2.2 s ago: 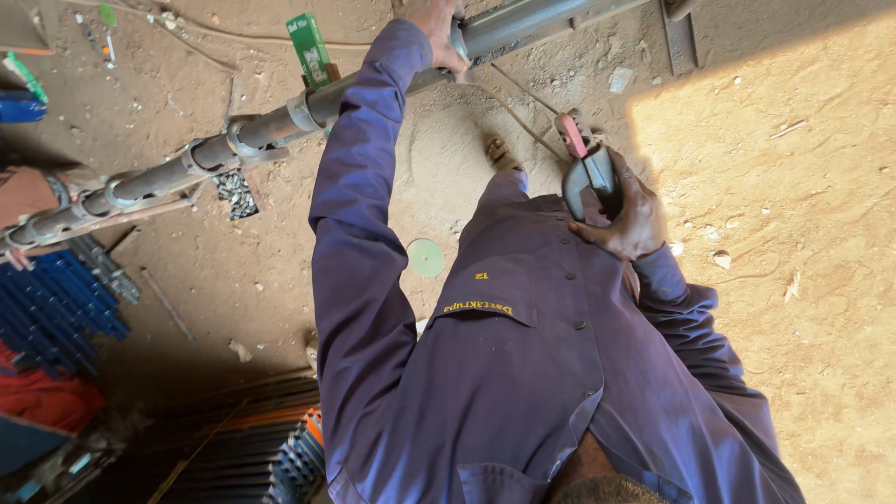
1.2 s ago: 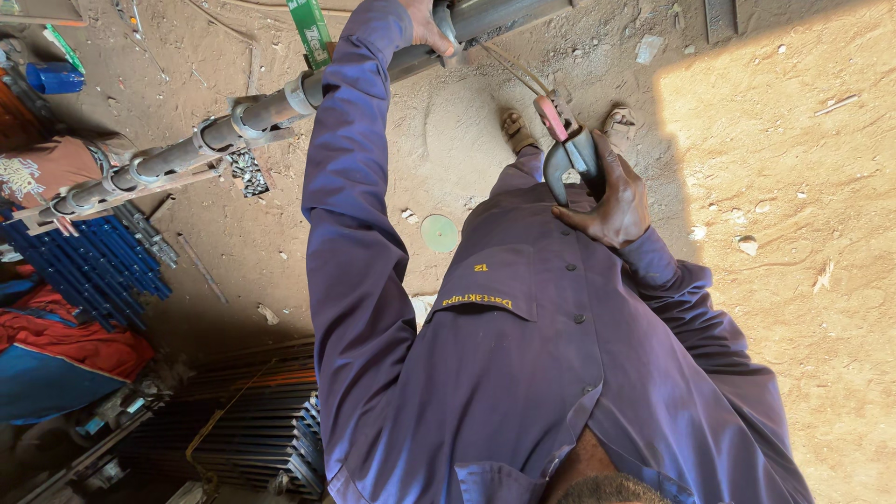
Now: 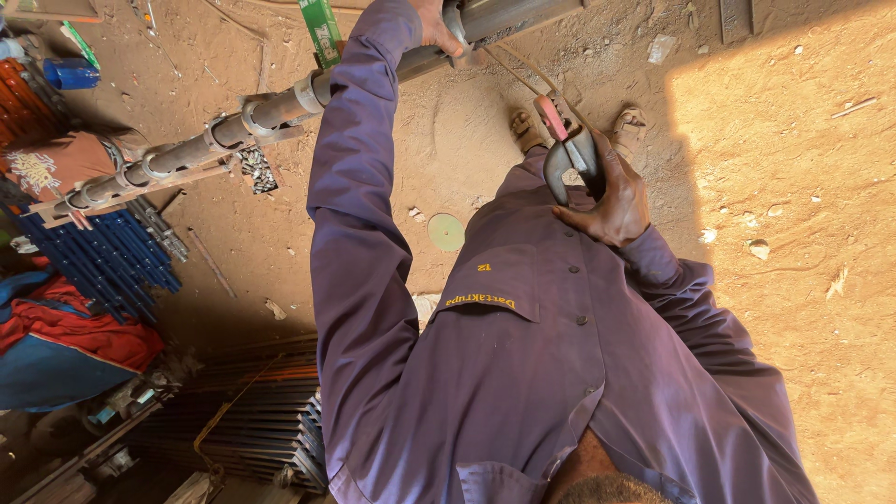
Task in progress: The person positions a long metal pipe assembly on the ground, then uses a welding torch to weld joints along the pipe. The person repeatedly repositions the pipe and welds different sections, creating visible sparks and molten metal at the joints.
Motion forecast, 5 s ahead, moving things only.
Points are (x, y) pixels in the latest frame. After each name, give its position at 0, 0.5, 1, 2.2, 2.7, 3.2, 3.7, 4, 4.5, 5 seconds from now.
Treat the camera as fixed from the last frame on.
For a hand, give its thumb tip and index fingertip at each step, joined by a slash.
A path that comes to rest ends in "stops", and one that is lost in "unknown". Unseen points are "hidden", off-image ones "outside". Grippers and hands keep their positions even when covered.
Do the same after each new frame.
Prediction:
welding electrode holder with red jaws: (571, 151) (569, 151) (570, 151) (604, 158) (652, 158) (725, 81) outside outside outside outside
welding cable: (532, 70) (532, 70) (532, 70) (532, 70) (532, 70) (532, 70) (629, 108) (666, 102) (671, 131) (675, 132)
right hand: (555, 210)/(596, 125) (555, 210)/(591, 125) (553, 209)/(594, 125) (585, 214)/(629, 129) (629, 218)/(679, 129) (659, 170)/(757, 47) outside outside outside outside

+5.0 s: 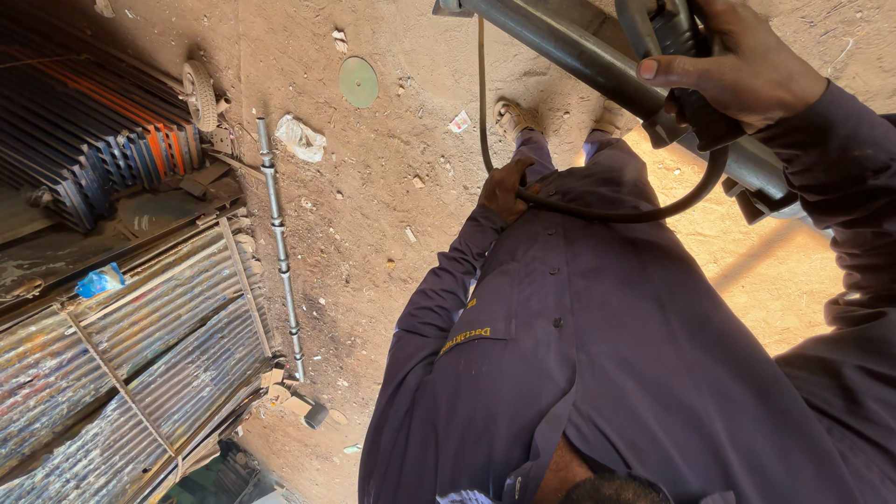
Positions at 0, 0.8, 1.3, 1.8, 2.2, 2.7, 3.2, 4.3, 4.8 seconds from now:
welding electrode holder with red jaws: (675, 50) (662, 46) (661, 42) (648, 51) (572, 122) (552, 131) stops
welding cable: (526, 197) (523, 198) (522, 197) (495, 192) (477, 217) (471, 227) stops
left hand: (539, 186)/(532, 161) (538, 189)/(530, 160) (538, 188)/(530, 158) (519, 170)/(510, 141) (498, 187)/(491, 162) (489, 198)/(482, 175) stops
right hand: (645, 73)/outside (635, 74)/outside (634, 69)/outside (603, 121)/outside (538, 182)/(609, 107) (518, 187)/(584, 115) (515, 186)/(584, 111) stops

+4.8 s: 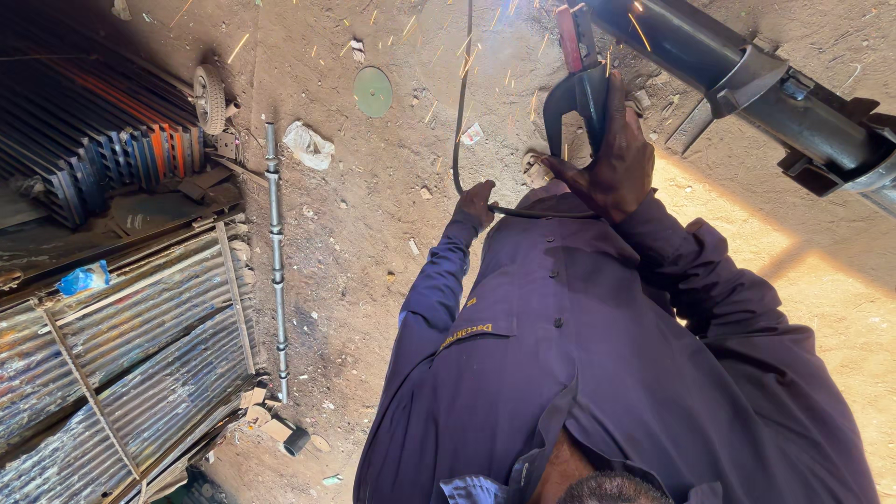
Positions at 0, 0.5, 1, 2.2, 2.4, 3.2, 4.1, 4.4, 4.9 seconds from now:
welding electrode holder with red jaws: (581, 95) (579, 94) (579, 92) (599, 78) (595, 68) (504, 90) (435, 17) outside outside
welding cable: (491, 209) (490, 208) (490, 208) (490, 200) (470, 168) outside stops
left hand: (505, 195)/(501, 172) (506, 191)/(501, 164) (503, 194)/(499, 171) (502, 186)/(500, 163) (508, 182)/(515, 155) (457, 144)/(440, 124) (280, 30)/(271, 30) outside outside
right hand: (544, 163)/(621, 72) (544, 162)/(620, 68) (544, 159)/(614, 66) (548, 155)/(638, 54) (576, 134)/(635, 37) (539, 123)/(520, 52) (439, 59)/(458, 21) (413, 21)/outside (351, 24)/outside

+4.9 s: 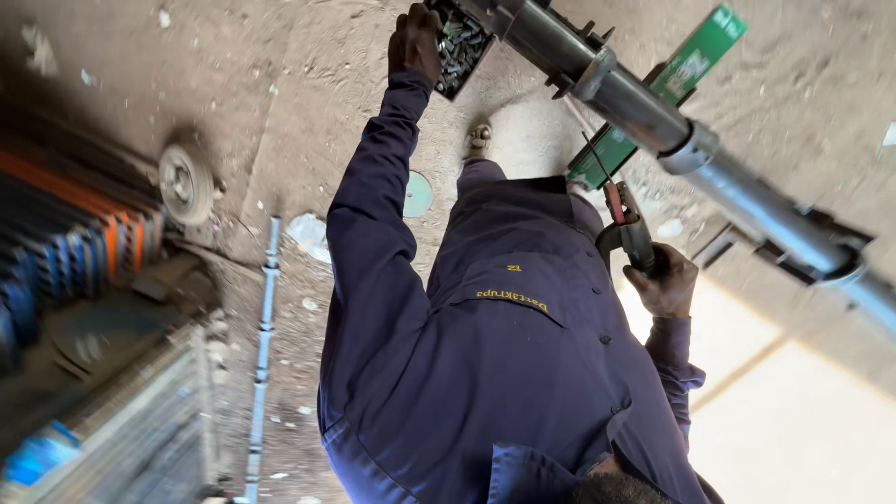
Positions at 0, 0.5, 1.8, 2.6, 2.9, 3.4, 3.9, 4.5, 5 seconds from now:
welding electrode holder with red jaws: (630, 235) (585, 271) (577, 298) (621, 269) (639, 248) (645, 239) stops
left hand: (436, 22)/outside (446, 41)/(463, 17) (784, 174)/(791, 174) (764, 194)/(772, 188) (630, 53)/(644, 36) (606, 50)/(620, 18) (604, 54)/(615, 23) stops
right hand: (629, 268)/(646, 248) (572, 297)/(593, 288) (548, 300)/(553, 300) (588, 272)/(613, 284) (604, 250)/(630, 270) (612, 241)/(632, 265) (615, 234)/(636, 252) (615, 233)/(637, 260) (617, 232)/(638, 259)

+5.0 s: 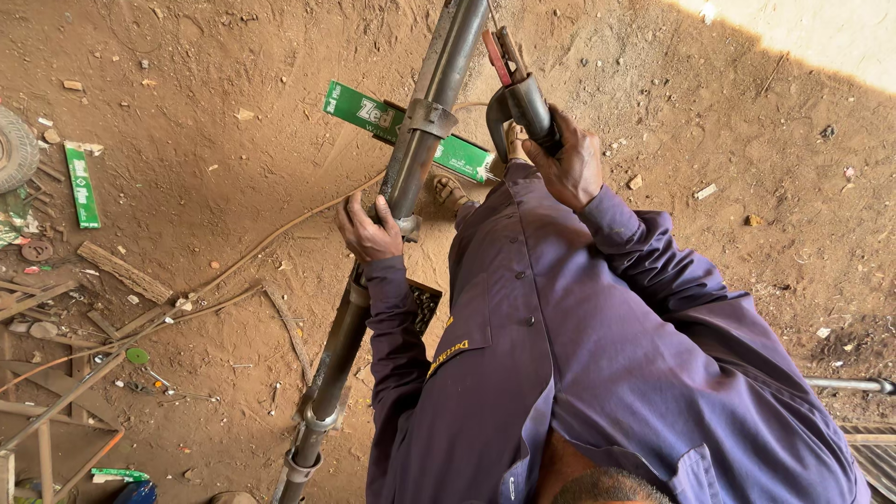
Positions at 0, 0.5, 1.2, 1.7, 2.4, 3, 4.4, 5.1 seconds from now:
right hand: (522, 143)/(552, 101) (519, 143)/(548, 100) (512, 142)/(531, 102) (513, 142)/(526, 106) (512, 140)/(531, 100) (511, 141)/(531, 102) (510, 142)/(523, 107) (511, 141)/(529, 102)

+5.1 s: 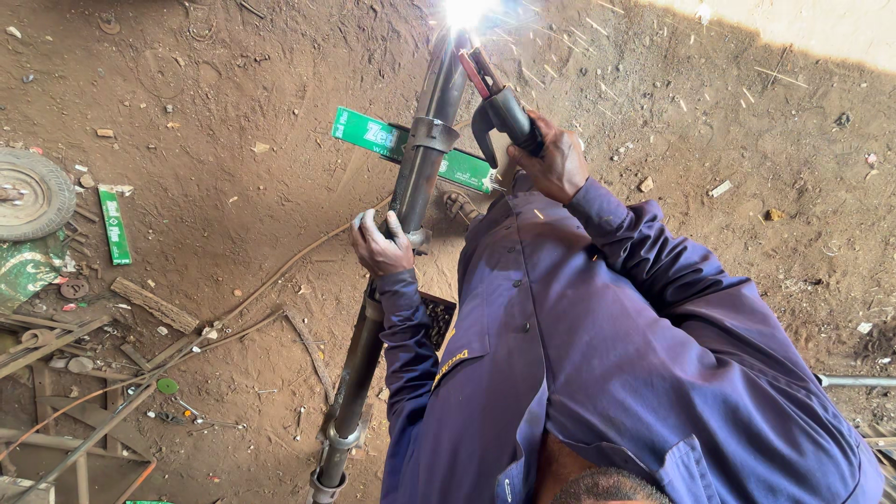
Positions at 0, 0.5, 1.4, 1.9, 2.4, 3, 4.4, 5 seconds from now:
welding electrode holder with red jaws: (503, 111) (507, 110) (572, 107) (557, 92) (594, 60) (538, 114) (491, 216) (484, 222)
left hand: (388, 211)/(371, 211) (390, 210)/(370, 209) (383, 198)/(363, 195) (415, 113)/(362, 89) (443, 67)/(399, 49) (387, 218)/(329, 209) (387, 242)/(348, 222) (387, 238)/(344, 217)
right hand: (512, 152)/(526, 113) (513, 147)/(536, 104) (570, 149)/(589, 123) (560, 124)/(579, 93) (613, 77)/(604, 66) (565, 132)/(553, 119) (524, 262)/(505, 195) (516, 270)/(495, 203)

